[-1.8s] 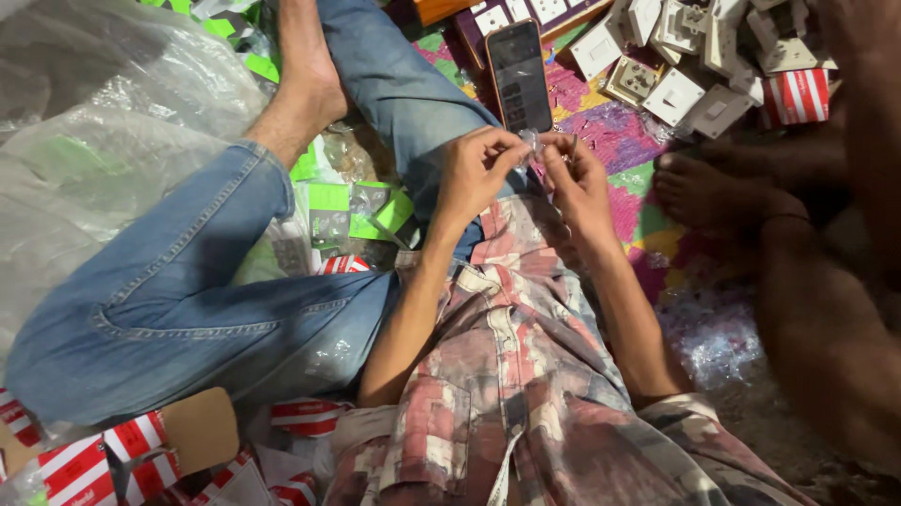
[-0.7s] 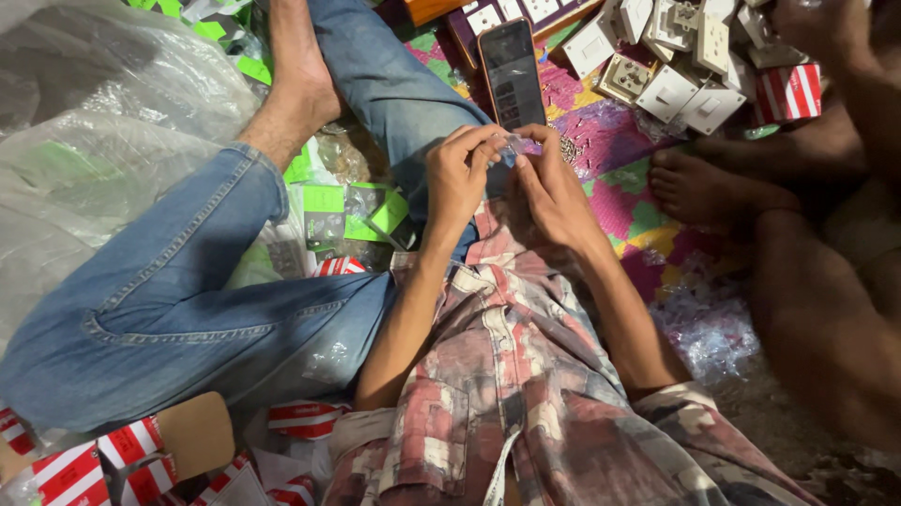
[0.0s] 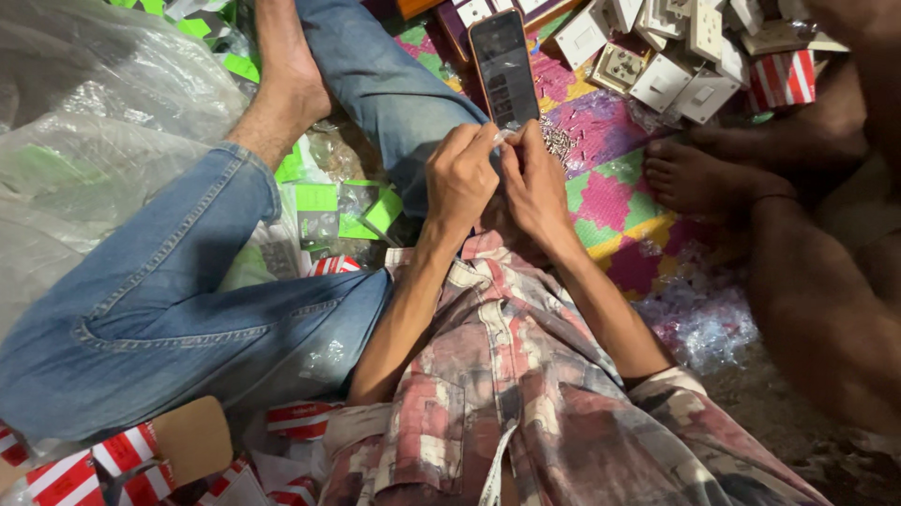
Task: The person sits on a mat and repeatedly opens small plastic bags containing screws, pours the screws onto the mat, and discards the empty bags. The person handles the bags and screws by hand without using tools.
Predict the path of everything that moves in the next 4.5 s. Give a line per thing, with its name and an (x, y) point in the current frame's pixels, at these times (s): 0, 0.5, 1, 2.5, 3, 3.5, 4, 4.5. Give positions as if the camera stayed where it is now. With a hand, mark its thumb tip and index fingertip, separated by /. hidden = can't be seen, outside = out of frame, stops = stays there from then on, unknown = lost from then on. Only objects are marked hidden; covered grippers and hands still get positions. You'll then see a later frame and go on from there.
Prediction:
small clear plastic bag of screws: (503, 136) (500, 136) (478, 130) (488, 176) (529, 144) (569, 150) hidden hidden
thin metal blade: hidden hidden (548, 99) (718, 99) (612, 135) hidden hidden hidden
left hand: (484, 143)/(493, 127) (475, 144)/(489, 123) (471, 126)/(477, 124) (490, 171)/(495, 177) (523, 151)/(524, 141) (549, 141)/(556, 142) (553, 145)/(563, 139) (378, 121)/(364, 108)
right hand: (504, 145)/(517, 145) (498, 143)/(504, 149) (549, 119)/(540, 112) (662, 80)/(675, 101) (574, 133)/(567, 123) (570, 147)/(574, 134) (573, 155)/(576, 145) (641, 135)/(642, 140)

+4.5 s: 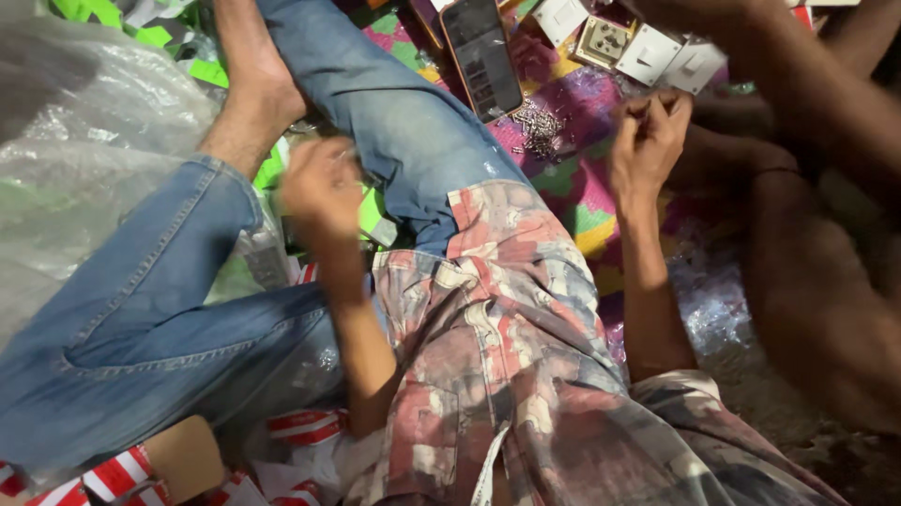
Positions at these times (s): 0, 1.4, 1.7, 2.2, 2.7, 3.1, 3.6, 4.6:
small clear plastic bag of screws: hidden hidden (568, 109) (483, 124) (490, 123) (492, 130) (520, 119) (494, 131)
left hand: (344, 123)/(328, 110) (362, 139)/(352, 129) (499, 127)/(489, 107) (476, 123)/(473, 114) (477, 126)/(476, 114) (472, 133)/(483, 120) (505, 142)/(517, 129) (487, 123)/(498, 125)
right hand: (624, 109)/(627, 114) (636, 82)/(638, 81) (580, 112)/(575, 114) (517, 135)/(506, 113) (505, 146)/(502, 118) (502, 144)/(508, 140) (514, 124)/(514, 122) (514, 141)/(505, 131)

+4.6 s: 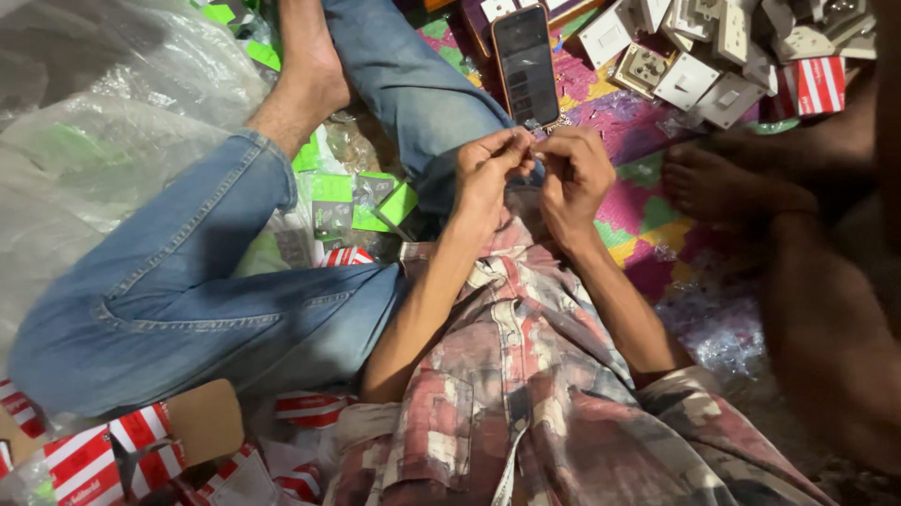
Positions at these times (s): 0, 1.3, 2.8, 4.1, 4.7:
small clear plastic bag of screws: (531, 145) (545, 134) (588, 128) (579, 127) (567, 130)
thin metal blade: hidden (598, 131) hidden (620, 122) hidden
left hand: (524, 137)/(534, 140) (530, 130)/(527, 127) (577, 125)/(578, 119) (573, 124)/(569, 121) (567, 115)/(566, 110)
right hand: (552, 156)/(545, 145) (560, 129)/(557, 126) (612, 126)/(604, 124) (586, 129)/(586, 115) (604, 129)/(596, 124)

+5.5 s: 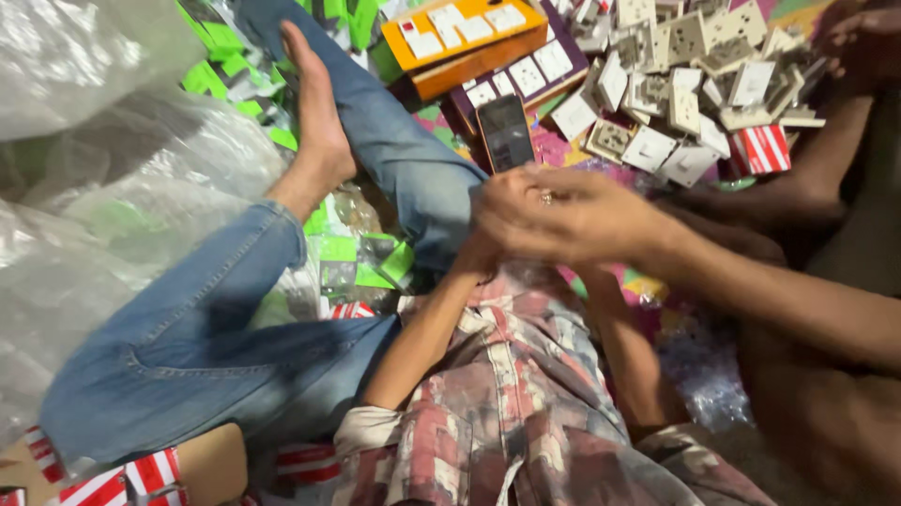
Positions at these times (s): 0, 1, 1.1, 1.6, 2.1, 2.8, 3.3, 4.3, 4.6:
small clear plastic bag of screws: hidden (544, 173) (545, 174) (555, 190) (550, 201) (556, 197) (559, 190) hidden hidden
thin metal blade: hidden (589, 174) (591, 175) hidden hidden (640, 194) (636, 194) (409, 256) hidden
left hand: (546, 190)/(547, 183) (544, 177)/(542, 165) (549, 178)/(543, 166) (553, 194)/(555, 193) (551, 205)/(552, 205) (563, 198)/(549, 188) (558, 192)/(554, 177) (345, 239)/(323, 230) (340, 224)/(299, 208)
right hand: (539, 202)/(527, 180) (558, 178)/(556, 176) (558, 176)/(555, 176) (578, 188)/(571, 179) (618, 150)/(621, 155) (609, 185)/(616, 193) (604, 187)/(611, 195) (419, 259)/(411, 242) (533, 201)/(547, 202)

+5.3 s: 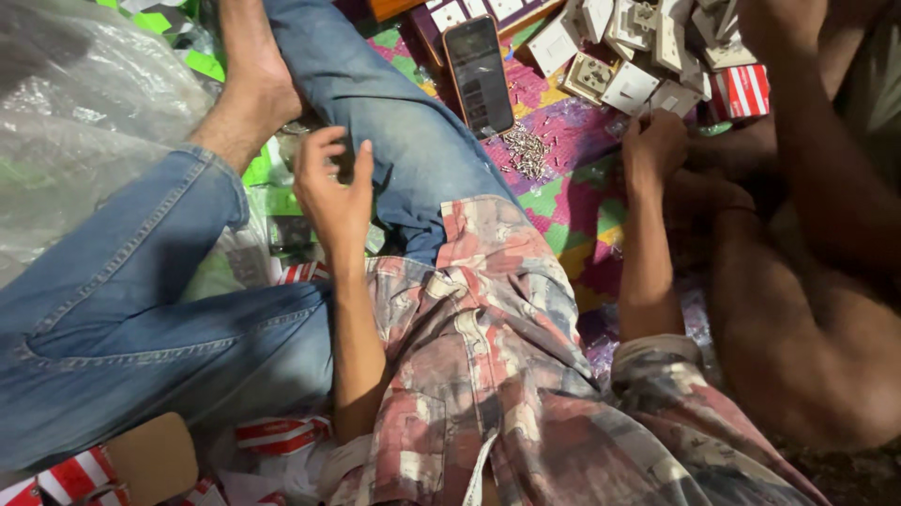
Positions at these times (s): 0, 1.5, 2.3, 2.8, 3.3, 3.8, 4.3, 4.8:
thin metal blade: hidden (453, 165) (456, 167) (453, 140) (452, 141) (463, 141) (474, 141) (485, 141)
left hand: (367, 147)/(342, 133) (437, 155)/(437, 141) (427, 162)/(433, 153) (446, 163)/(455, 156) (442, 151)/(439, 149) (461, 155)/(455, 164) (445, 149)/(443, 163) (442, 149)/(431, 143)
right hand: (636, 117)/(643, 125) (465, 179)/(460, 132) (458, 174)/(455, 157) (461, 158)/(460, 149) (457, 154)/(457, 140) (465, 166)/(469, 153) (524, 126)/(529, 108) (451, 154)/(454, 150)

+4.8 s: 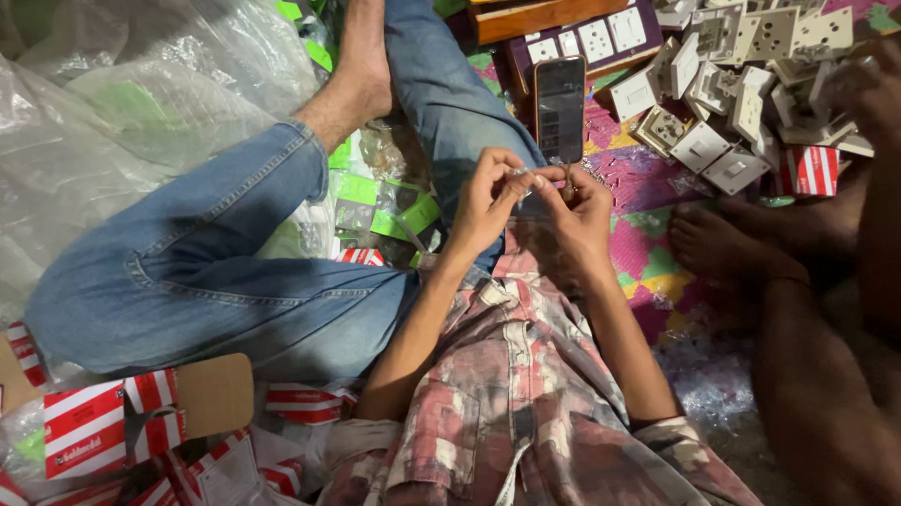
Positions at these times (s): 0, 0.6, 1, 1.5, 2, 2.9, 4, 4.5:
small clear plastic bag of screws: (522, 179) (520, 201) (522, 180) (596, 182) (619, 184) hidden hidden hidden
small clear plastic bag of screws: hidden hidden hidden hidden hidden hidden (699, 192) (585, 174)
thin metal blade: (567, 177) (615, 184) (647, 188) (686, 193) (698, 196) (706, 190) (723, 191) (632, 169)
left hand: (526, 176)/(516, 169) (524, 198)/(527, 196) (517, 182)/(525, 175) (592, 181)/(596, 177) (606, 185)/(627, 163) (424, 157)/(391, 124) (460, 134)/(450, 136) (563, 184)/(561, 166)
right hand: (534, 182)/(535, 180) (678, 112)/(679, 128) (488, 226)/(472, 198) (656, 182)/(654, 175) (675, 190)/(676, 187) (685, 205)/(704, 203) (699, 190)/(709, 200) (595, 188)/(605, 183)

